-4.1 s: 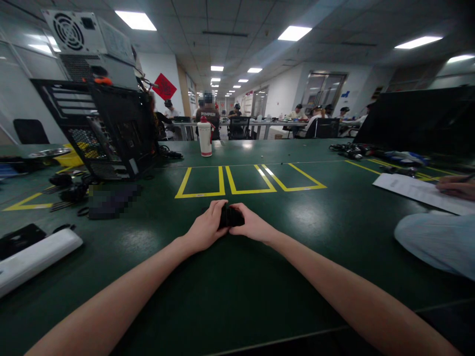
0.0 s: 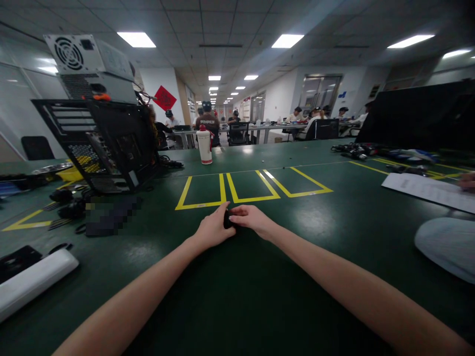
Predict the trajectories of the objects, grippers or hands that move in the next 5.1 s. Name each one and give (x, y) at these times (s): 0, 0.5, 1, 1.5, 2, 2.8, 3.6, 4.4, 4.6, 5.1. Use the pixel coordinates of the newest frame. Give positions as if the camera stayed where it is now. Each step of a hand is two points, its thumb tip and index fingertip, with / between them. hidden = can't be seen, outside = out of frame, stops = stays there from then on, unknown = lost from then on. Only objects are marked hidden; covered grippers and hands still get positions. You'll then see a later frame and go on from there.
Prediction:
black computer mouse: (228, 218) (227, 232) stops
left hand: (234, 229)/(232, 206) (231, 247)/(233, 217) stops
right hand: (231, 220)/(229, 213) (233, 240)/(231, 226) (233, 237)/(231, 225) (234, 233)/(231, 223) (234, 236)/(232, 225) (233, 235)/(231, 222) (234, 243)/(232, 225) (233, 237)/(233, 225) stops

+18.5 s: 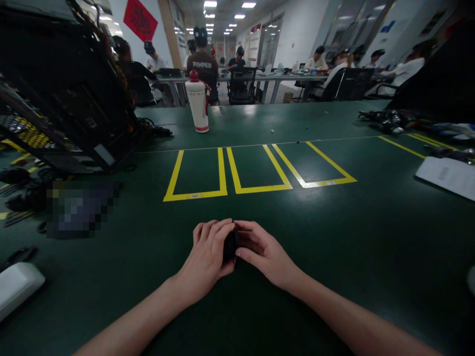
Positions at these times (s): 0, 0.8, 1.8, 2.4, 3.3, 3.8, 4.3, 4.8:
black computer mouse: (230, 244) (229, 250) (228, 252) (228, 254) stops
right hand: (240, 253)/(235, 228) (239, 263)/(236, 238) (241, 263)/(235, 237) (240, 265)/(235, 240) (240, 265)/(236, 243) (239, 272)/(236, 245) stops

